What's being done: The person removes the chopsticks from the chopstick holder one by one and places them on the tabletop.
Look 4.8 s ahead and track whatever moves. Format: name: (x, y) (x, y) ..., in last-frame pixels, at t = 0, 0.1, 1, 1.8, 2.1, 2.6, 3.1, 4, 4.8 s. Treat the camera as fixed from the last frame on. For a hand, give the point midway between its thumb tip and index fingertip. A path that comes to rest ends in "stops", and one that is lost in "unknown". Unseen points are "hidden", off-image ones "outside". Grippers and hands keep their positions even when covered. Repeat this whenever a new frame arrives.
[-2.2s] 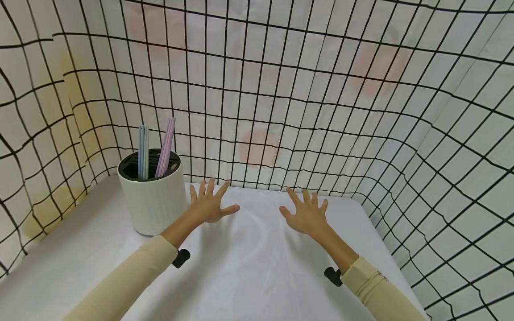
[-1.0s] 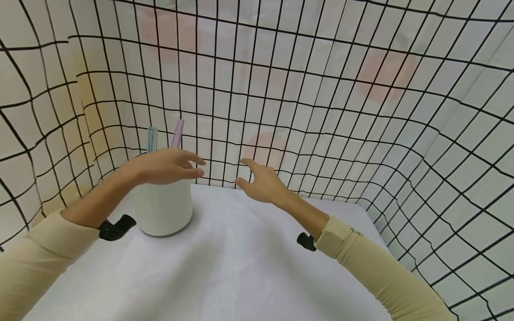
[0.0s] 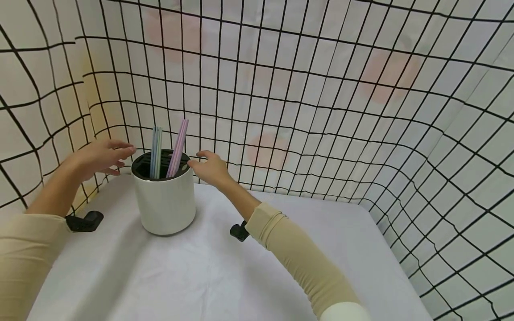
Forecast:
white cylindrical chopstick holder: (165, 194) (165, 194) (165, 195) (185, 201) (202, 204) (237, 212) (259, 216) stops
left hand: (139, 148) (140, 151) (146, 161) (165, 167) (185, 170) (220, 178) (243, 184) (244, 179) (243, 179)
right hand: (197, 156) (196, 158) (191, 163) (212, 167) (230, 171) (266, 180) (288, 186) (289, 187) (296, 179)

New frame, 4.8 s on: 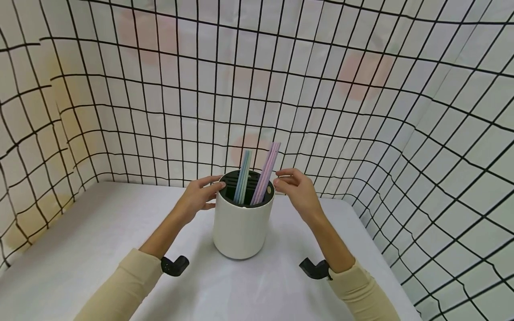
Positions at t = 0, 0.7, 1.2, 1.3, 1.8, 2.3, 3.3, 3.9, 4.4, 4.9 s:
light purple chopstick: hidden (269, 175) (272, 168) (275, 162) (295, 145) (329, 173) (359, 248) (357, 252) stops
right hand: (278, 178) (271, 182) (274, 172) (277, 167) (303, 140) (336, 160) (357, 234) (355, 241) (355, 242) (348, 221)

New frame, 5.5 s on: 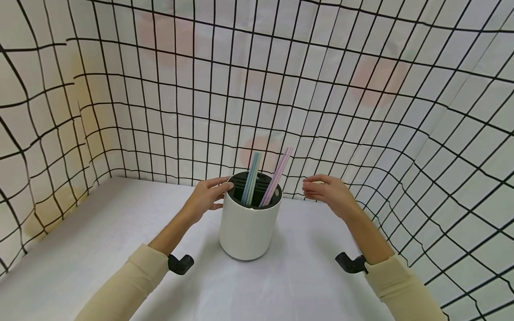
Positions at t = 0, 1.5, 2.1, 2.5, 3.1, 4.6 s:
pink chopstick: hidden (292, 160) (336, 173) (353, 205) (367, 252) (357, 261)
right hand: (308, 183) (301, 150) (344, 152) (358, 186) (367, 228) (354, 244)

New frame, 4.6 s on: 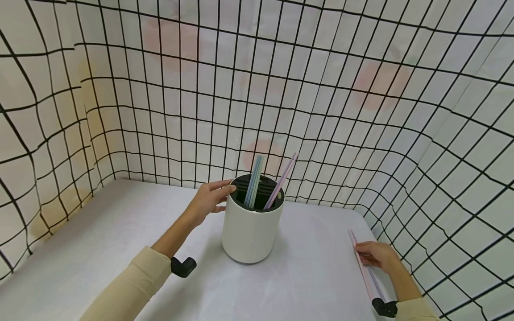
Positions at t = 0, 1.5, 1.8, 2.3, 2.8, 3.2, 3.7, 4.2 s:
pink chopstick: hidden hidden (281, 182) (282, 181) (282, 182) (290, 172) (312, 158) (336, 170)
right hand: (357, 248) (310, 189) (292, 186) (286, 184) (286, 182) (294, 169) (322, 148) (342, 159)

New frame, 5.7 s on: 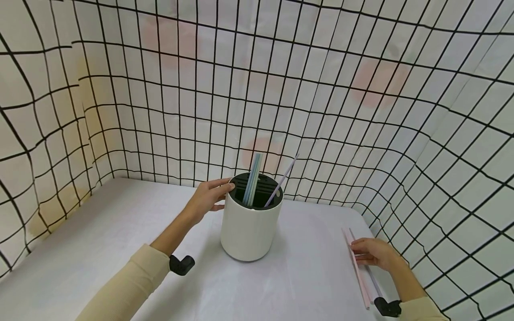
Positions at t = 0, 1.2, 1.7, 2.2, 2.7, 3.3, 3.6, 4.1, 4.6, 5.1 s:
light purple chopstick: (281, 181) (281, 181) (281, 181) (281, 181) (281, 181) (280, 181) (280, 178) (287, 167) (313, 149) (333, 172)
right hand: (353, 246) (350, 245) (327, 214) (298, 189) (285, 186) (282, 185) (281, 182) (290, 166) (318, 144) (337, 165)

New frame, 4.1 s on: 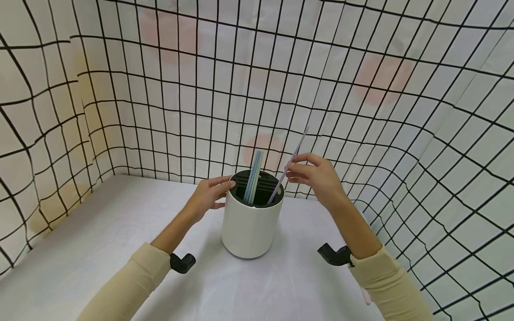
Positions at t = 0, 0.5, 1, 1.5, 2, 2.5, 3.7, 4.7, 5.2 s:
light purple chopstick: (289, 165) (316, 147) (335, 171) (339, 214) (344, 247) (348, 262) (351, 277) (351, 277) hidden
right hand: (292, 164) (320, 142) (339, 162) (339, 199) (341, 231) (345, 245) (345, 235) (287, 177) (265, 178)

